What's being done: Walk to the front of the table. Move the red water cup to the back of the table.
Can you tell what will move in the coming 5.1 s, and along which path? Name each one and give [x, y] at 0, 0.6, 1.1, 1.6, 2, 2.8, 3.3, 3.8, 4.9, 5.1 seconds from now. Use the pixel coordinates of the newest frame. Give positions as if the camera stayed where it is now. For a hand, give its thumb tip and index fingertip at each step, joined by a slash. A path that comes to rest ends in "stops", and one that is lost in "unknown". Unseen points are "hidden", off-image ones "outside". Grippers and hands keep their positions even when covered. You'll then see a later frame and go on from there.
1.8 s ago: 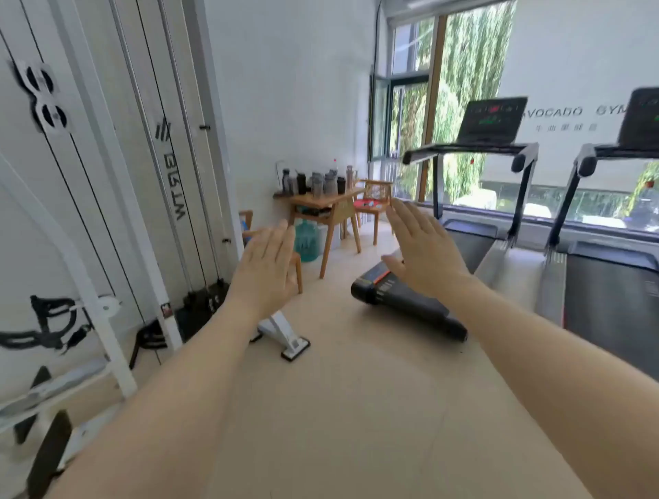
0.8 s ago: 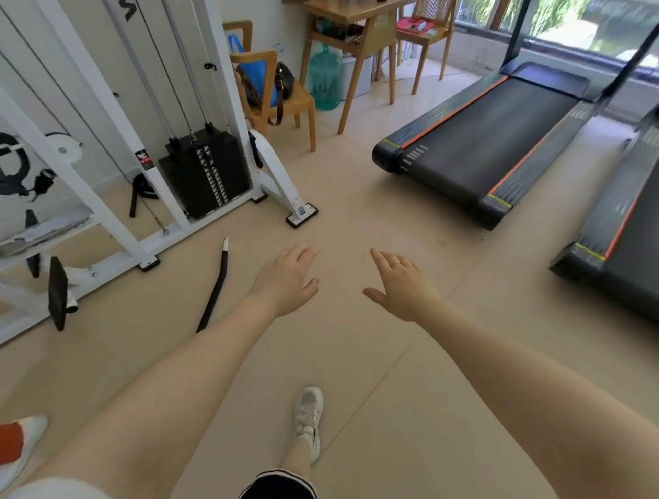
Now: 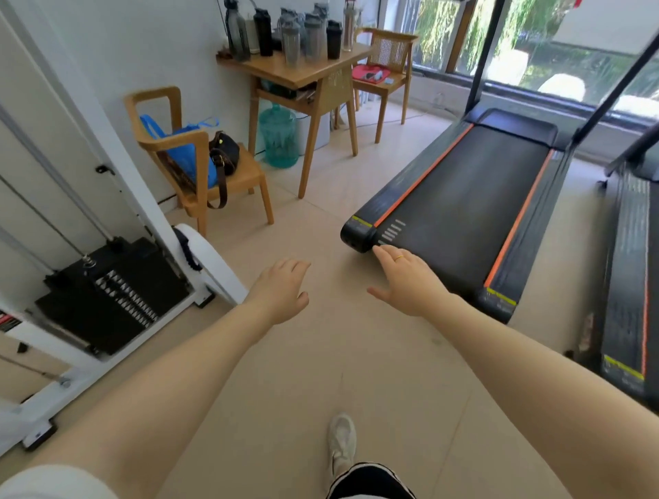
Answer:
red thermos: hidden [351, 5] [351, 5] [351, 5] [351, 5] [351, 5] [354, 7] outside outside outside
left hand: [306, 286]/[306, 255] [291, 147]/[288, 131] [299, 81]/[298, 69] [323, 51]/[322, 43] [341, 44]/[341, 36] outside [327, 11]/[313, 4] outside outside outside
right hand: [366, 285]/[375, 242] [330, 155]/[331, 136] [329, 96]/[336, 85] [343, 56]/[350, 52] [355, 52]/[360, 46] outside [348, 4]/outside outside outside outside

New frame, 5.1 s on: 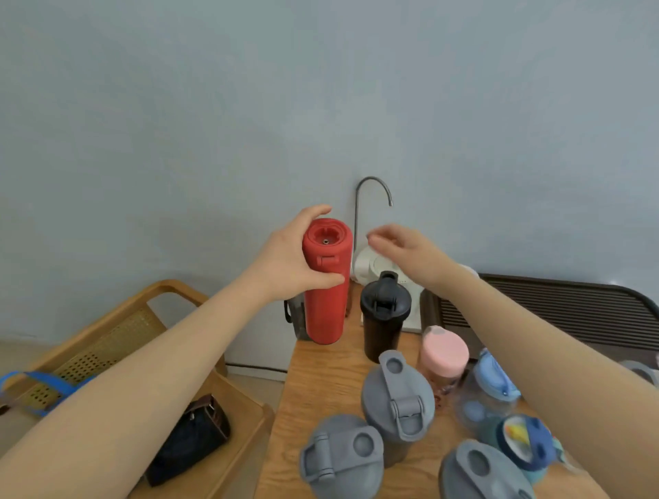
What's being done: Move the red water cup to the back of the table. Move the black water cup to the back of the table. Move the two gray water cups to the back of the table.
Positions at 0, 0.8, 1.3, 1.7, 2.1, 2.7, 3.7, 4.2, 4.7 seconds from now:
red thermos: [326, 281] [340, 319] [343, 309] [339, 306] [343, 297] [345, 296] [346, 284] stops
tall black shaker bottle: [384, 317] [391, 324] [390, 325] [388, 324] [388, 324] [382, 318] [386, 297] stops
smoky gray shaker bottle: [396, 409] [396, 409] [396, 409] [396, 409] [396, 409] [396, 409] [390, 407] [385, 405] [347, 395]
clear shaker with gray lid and dark logo: [342, 460] [342, 460] [342, 460] [342, 460] [342, 460] [342, 460] [342, 460] [334, 428] [313, 348]
left hand: [344, 280]/[334, 209] [354, 319]/[353, 270] [352, 303]/[354, 250] [315, 284]/[318, 232] [301, 274]/[318, 240] [346, 279]/[362, 248] [359, 402]/[365, 364] [358, 449]/[320, 386] [325, 340]/[289, 325]
right hand: [366, 254]/[368, 239] [383, 324]/[385, 277] [356, 308]/[372, 261] [338, 299]/[337, 261] [340, 288]/[344, 252] [376, 319]/[382, 265] [403, 451]/[359, 362] [389, 439]/[366, 357] [338, 424]/[331, 330]

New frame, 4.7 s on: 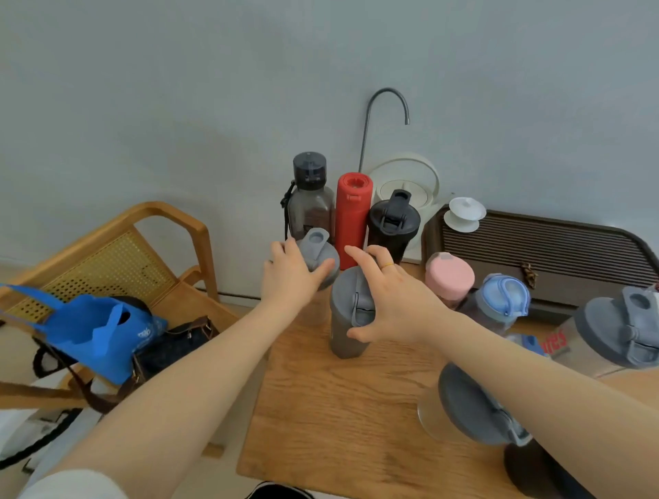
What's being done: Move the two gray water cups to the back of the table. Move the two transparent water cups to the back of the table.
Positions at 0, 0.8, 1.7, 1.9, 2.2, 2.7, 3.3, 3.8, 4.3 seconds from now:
smoky gray shaker bottle: [352, 312] [350, 316] [286, 277] [307, 258] [312, 249] [310, 246] [303, 239] stops
clear shaker with gray lid and dark logo: [317, 270] [309, 258] [343, 272] [348, 273] [356, 273] [355, 262] [353, 255] stops
left hand: [333, 259]/[293, 244] [340, 355]/[355, 261] [290, 288]/[276, 213] [306, 271]/[297, 200] [309, 259]/[307, 196] [302, 254]/[306, 194] [428, 274]/[443, 242] outside/[657, 276] [658, 379]/[655, 283]
right hand: [347, 334]/[343, 246] [327, 252]/[312, 233] [337, 286]/[337, 221] [342, 285]/[350, 216] [337, 298]/[385, 238] [335, 277]/[372, 235] [466, 255]/[473, 239] outside outside

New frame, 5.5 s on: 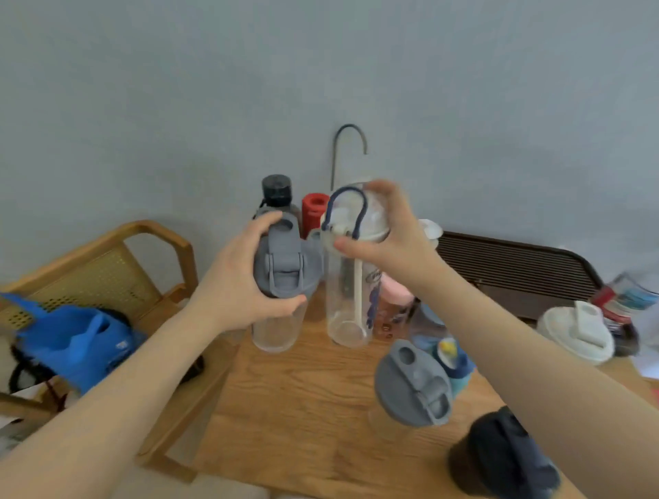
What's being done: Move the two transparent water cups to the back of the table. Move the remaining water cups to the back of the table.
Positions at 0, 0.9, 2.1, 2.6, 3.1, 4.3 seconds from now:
clear shaker with gray lid and dark logo: [316, 265] [316, 265] [322, 275] [332, 278] [352, 305] [354, 285]
clear shaker with gray lid and red lettering: [282, 283] [268, 300] [255, 300] [258, 302] [258, 303] [303, 290]
clear bottle with white lid and navy loop: [353, 265] [311, 322] [312, 326] [312, 326] [312, 326] [303, 351]
left hand: [304, 302]/[286, 214] [274, 320]/[266, 251] [257, 326]/[254, 252] [266, 322]/[268, 253] [266, 324]/[271, 252] [312, 307]/[324, 251]
right hand: [327, 248]/[354, 194] [322, 337]/[307, 268] [324, 293]/[314, 250] [338, 307]/[318, 265] [350, 325]/[330, 279] [300, 376]/[294, 298]

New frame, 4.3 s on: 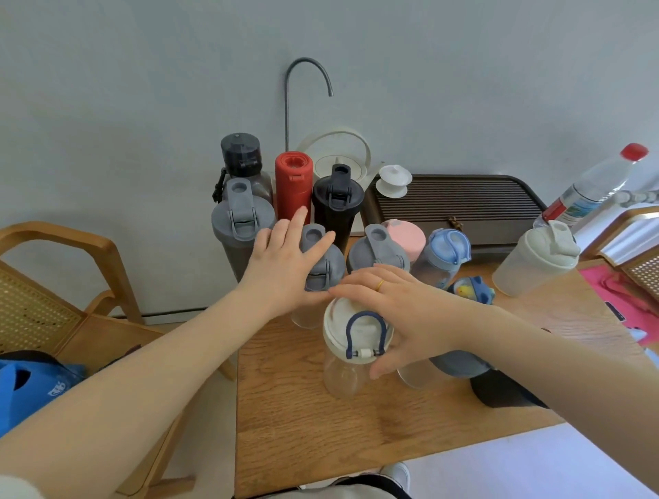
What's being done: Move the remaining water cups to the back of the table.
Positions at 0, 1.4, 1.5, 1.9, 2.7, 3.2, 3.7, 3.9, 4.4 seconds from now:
clear shaker with gray lid and dark logo: [377, 254] [366, 270] [367, 270] [359, 262] [366, 238] stops
clear shaker with gray lid and red lettering: [317, 273] [305, 227] stops
clear bottle with white lid and navy loop: [353, 343] [339, 435] [345, 423] [305, 300] [320, 286] [334, 282] [336, 270] stops
clear shaker with gray lid: [445, 363] [445, 363] [445, 363] [445, 363] [445, 363] [400, 330] [374, 320] [374, 320] [381, 336]
short black shaker bottle: [507, 386] [507, 386] [507, 386] [507, 386] [507, 386] [507, 386] [507, 386] [507, 386] [479, 360]
left hand: [334, 289]/[331, 223] [322, 400]/[378, 377] [328, 396]/[373, 362] [321, 338]/[312, 319] [333, 326]/[332, 295] [343, 332]/[327, 280] [387, 328]/[357, 262] [459, 353]/[436, 284] [424, 346]/[418, 307]
right hand: [363, 371]/[324, 287] [378, 286]/[354, 220] [379, 287]/[356, 221] [364, 278]/[351, 213] [420, 297]/[394, 236] [398, 358]/[387, 271] [436, 325]/[427, 261] [530, 356]/[496, 295] [503, 385]/[483, 314]

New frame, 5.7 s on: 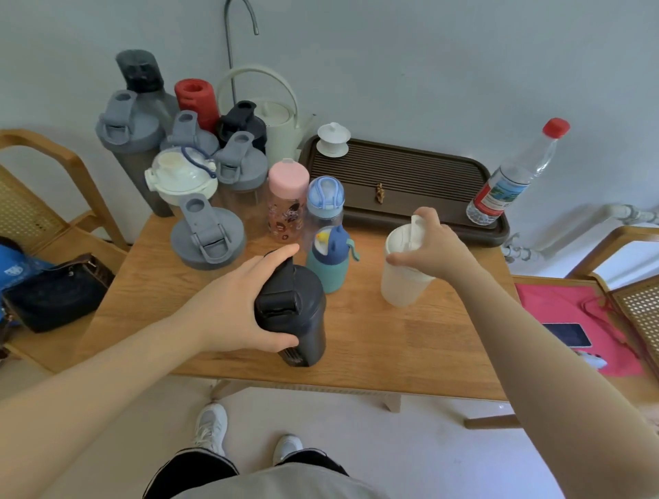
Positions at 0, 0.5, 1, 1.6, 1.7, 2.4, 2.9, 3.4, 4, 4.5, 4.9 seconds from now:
clear bottle with white lid and navy loop: [182, 178] [182, 178] [182, 178] [182, 178] [182, 178] [182, 178] [184, 192] [97, 162] [104, 177] [92, 184] [95, 181]
clear shaker with gray lid: [209, 242] [209, 242] [209, 242] [209, 242] [209, 242] [209, 242] [213, 231] [178, 211] [164, 202] [165, 193] [163, 188]
short black shaker bottle: [292, 314] [153, 314] [115, 245] [121, 220] [118, 225] [117, 258] stops
frosted white shaker bottle: [408, 263] [247, 259] [96, 238] [135, 258] [135, 279] [156, 299] stops
left hand: [290, 347]/[300, 246] [152, 354]/[163, 262] [109, 264]/[101, 185] [110, 239]/[116, 168] [107, 244]/[115, 170] [107, 217]/[126, 172] [191, 202]/[192, 139] [92, 180]/[105, 112] [107, 180]/[100, 132] [92, 186]/[88, 130] [96, 176]/[95, 126]
right hand: [384, 256]/[409, 212] [217, 231]/[232, 168] [16, 240]/[76, 161] [86, 265]/[131, 209] [84, 280]/[128, 222] [124, 259]/[160, 209] [188, 245]/[227, 200] [150, 218]/[192, 173] [157, 224]/[163, 163] [163, 214]/[166, 150] [154, 209]/[173, 150]

